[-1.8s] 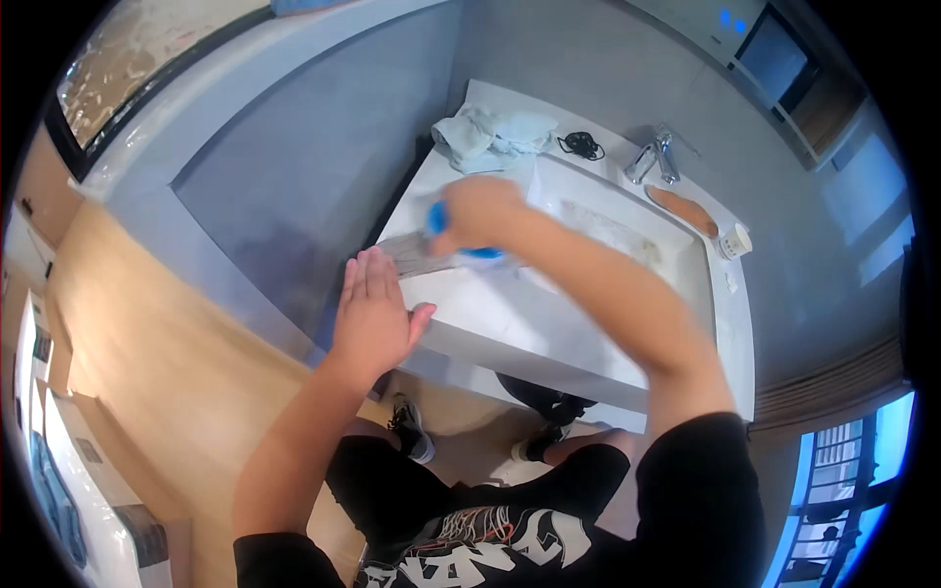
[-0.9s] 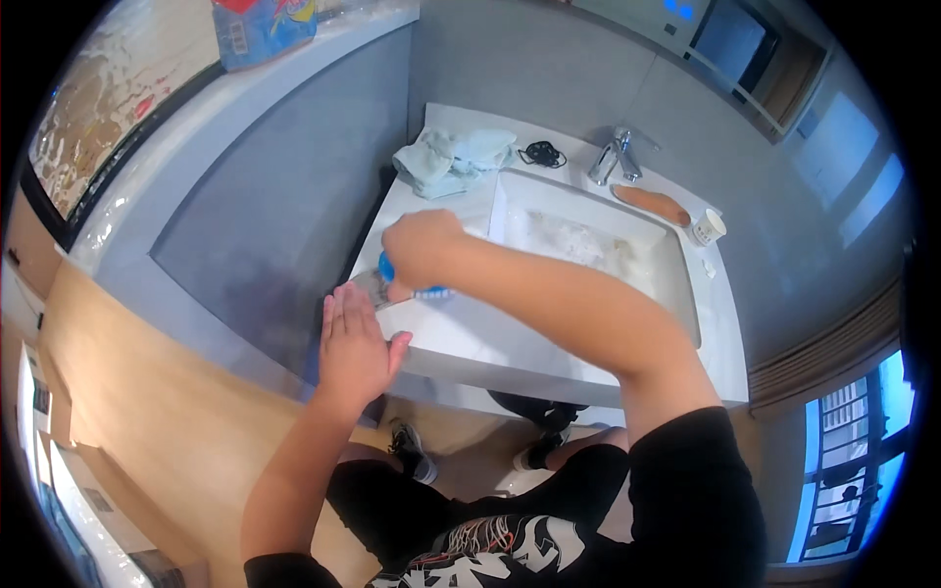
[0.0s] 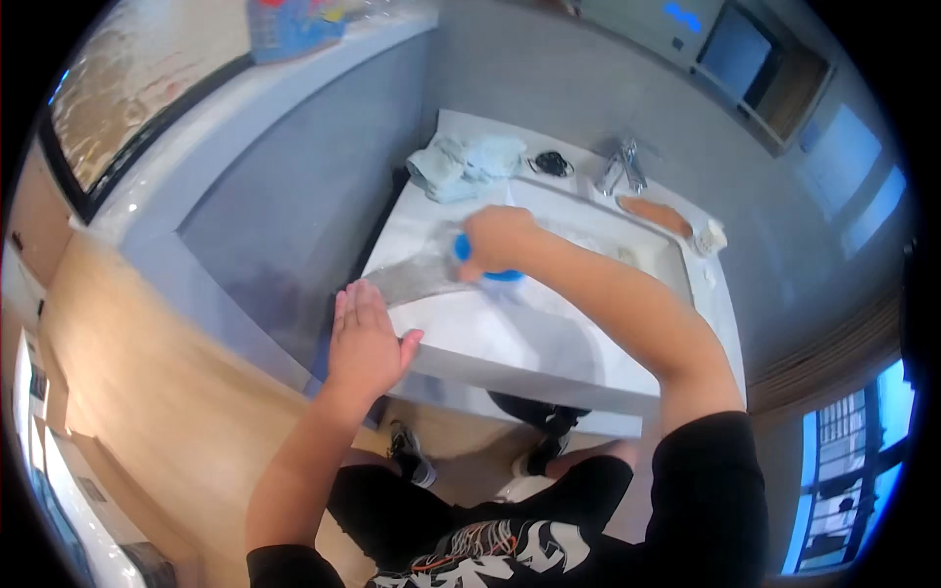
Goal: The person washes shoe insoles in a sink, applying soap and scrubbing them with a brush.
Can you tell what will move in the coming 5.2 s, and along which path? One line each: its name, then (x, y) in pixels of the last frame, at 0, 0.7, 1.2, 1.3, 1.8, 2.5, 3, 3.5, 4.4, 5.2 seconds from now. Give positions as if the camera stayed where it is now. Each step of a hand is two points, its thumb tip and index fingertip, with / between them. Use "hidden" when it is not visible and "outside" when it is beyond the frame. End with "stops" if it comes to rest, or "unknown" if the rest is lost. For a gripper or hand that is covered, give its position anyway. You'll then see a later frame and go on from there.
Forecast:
blue scrub brush: (482, 257) (450, 267) (498, 257) (450, 266) (519, 234) (586, 241) (575, 259) (438, 268) (504, 269) (432, 263)
brown and grey shoe insole: (421, 275) (426, 276) (430, 277) (411, 285) (437, 271) (447, 261) (444, 244) (400, 287) (435, 276) (407, 289)
right hand: (458, 284)/(469, 253) (448, 291)/(455, 255) (479, 283)/(484, 252) (451, 287)/(456, 256) (517, 256)/(532, 237) (576, 244)/(587, 244) (566, 255)/(578, 247) (411, 254)/(442, 233) (480, 252)/(506, 256) (434, 258)/(460, 251)

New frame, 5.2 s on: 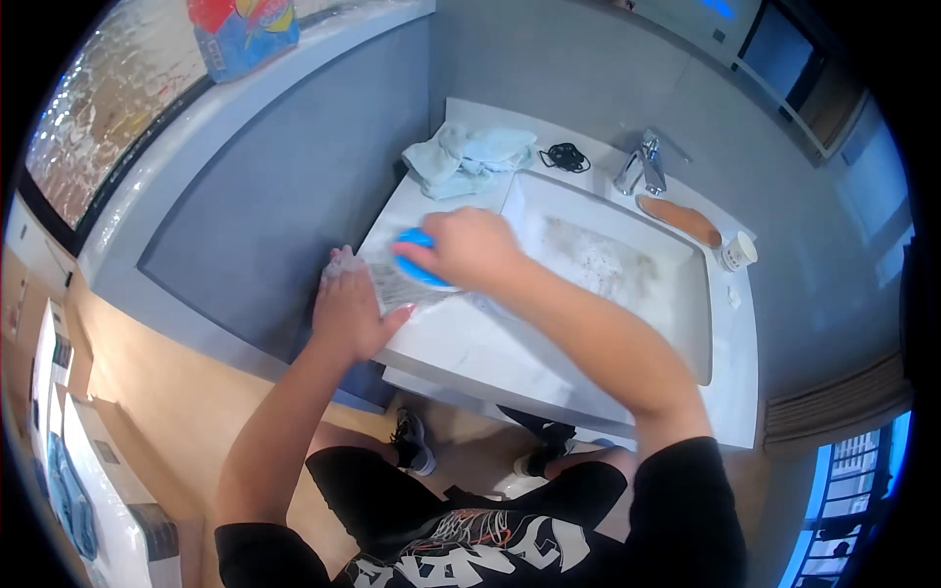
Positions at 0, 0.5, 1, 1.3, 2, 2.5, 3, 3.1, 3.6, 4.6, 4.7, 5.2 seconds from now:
blue scrub brush: (422, 260) (428, 267) (486, 272) (479, 265) (402, 277) (457, 263) (490, 261) (437, 254) (406, 263) (472, 262) (437, 260) (423, 268)
right hand: (422, 256)/(456, 249) (411, 265)/(454, 253) (451, 268)/(495, 260) (439, 268)/(483, 258) (387, 269)/(431, 256) (431, 258)/(472, 251) (458, 249)/(499, 251) (417, 248)/(461, 245) (392, 248)/(439, 243) (446, 256)/(487, 251) (414, 256)/(456, 249) (412, 257)/(450, 250)

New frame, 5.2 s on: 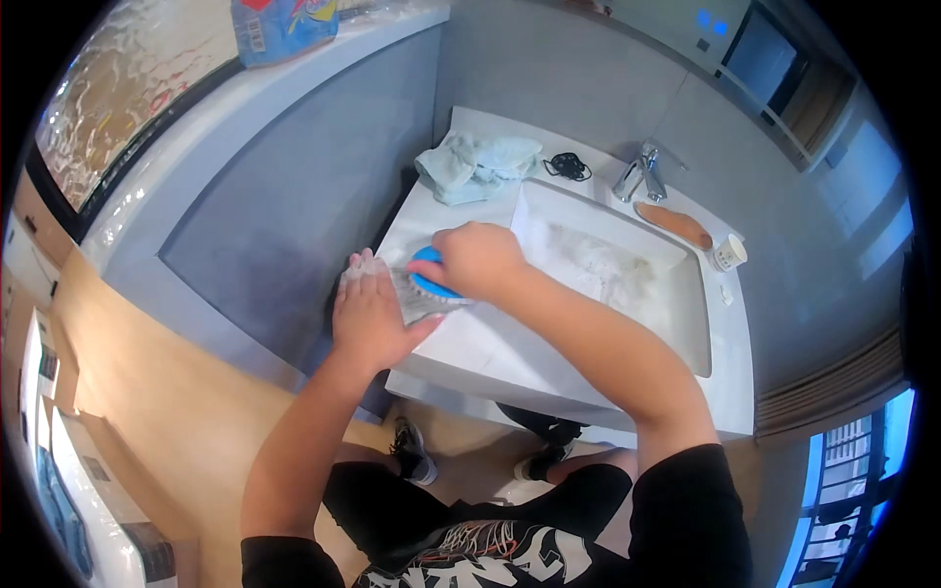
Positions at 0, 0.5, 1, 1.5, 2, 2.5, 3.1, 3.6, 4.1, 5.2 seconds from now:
blue scrub brush: (437, 276) (595, 244) (591, 243) (560, 249) (496, 260) (424, 273) (505, 267) (600, 250) (590, 250) (504, 289)
brown and grey shoe insole: (418, 298) (449, 286) (427, 268) (440, 284) (445, 290) (424, 302) (437, 288) (439, 287) (426, 276) (435, 292)
left hand: (429, 319)/(375, 262) (428, 323)/(394, 271) (392, 273)/(393, 269) (412, 316)/(383, 264) (425, 322)/(382, 270) (427, 320)/(382, 271) (425, 316)/(380, 264) (430, 316)/(404, 285) (427, 275)/(427, 278) (396, 279)/(373, 251)
right hand: (427, 265)/(461, 258) (599, 215)/(601, 238) (602, 217)/(596, 238) (554, 225)/(564, 240) (461, 249)/(490, 247) (414, 276)/(450, 264) (483, 265)/(517, 261) (608, 225)/(611, 253) (596, 222)/(598, 244) (469, 284)/(504, 278)

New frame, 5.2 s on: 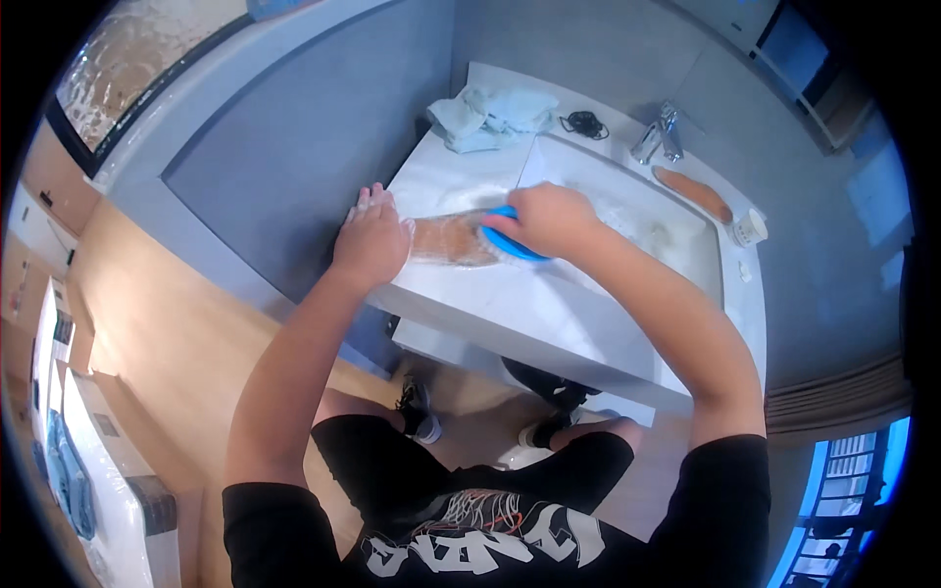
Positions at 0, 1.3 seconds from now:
blue scrub brush: (513, 235) (646, 262)
brown and grey shoe insole: (447, 240) (496, 232)
left hand: (408, 224)/(388, 198) (471, 227)/(445, 217)
right hand: (476, 228)/(514, 225) (641, 244)/(651, 240)

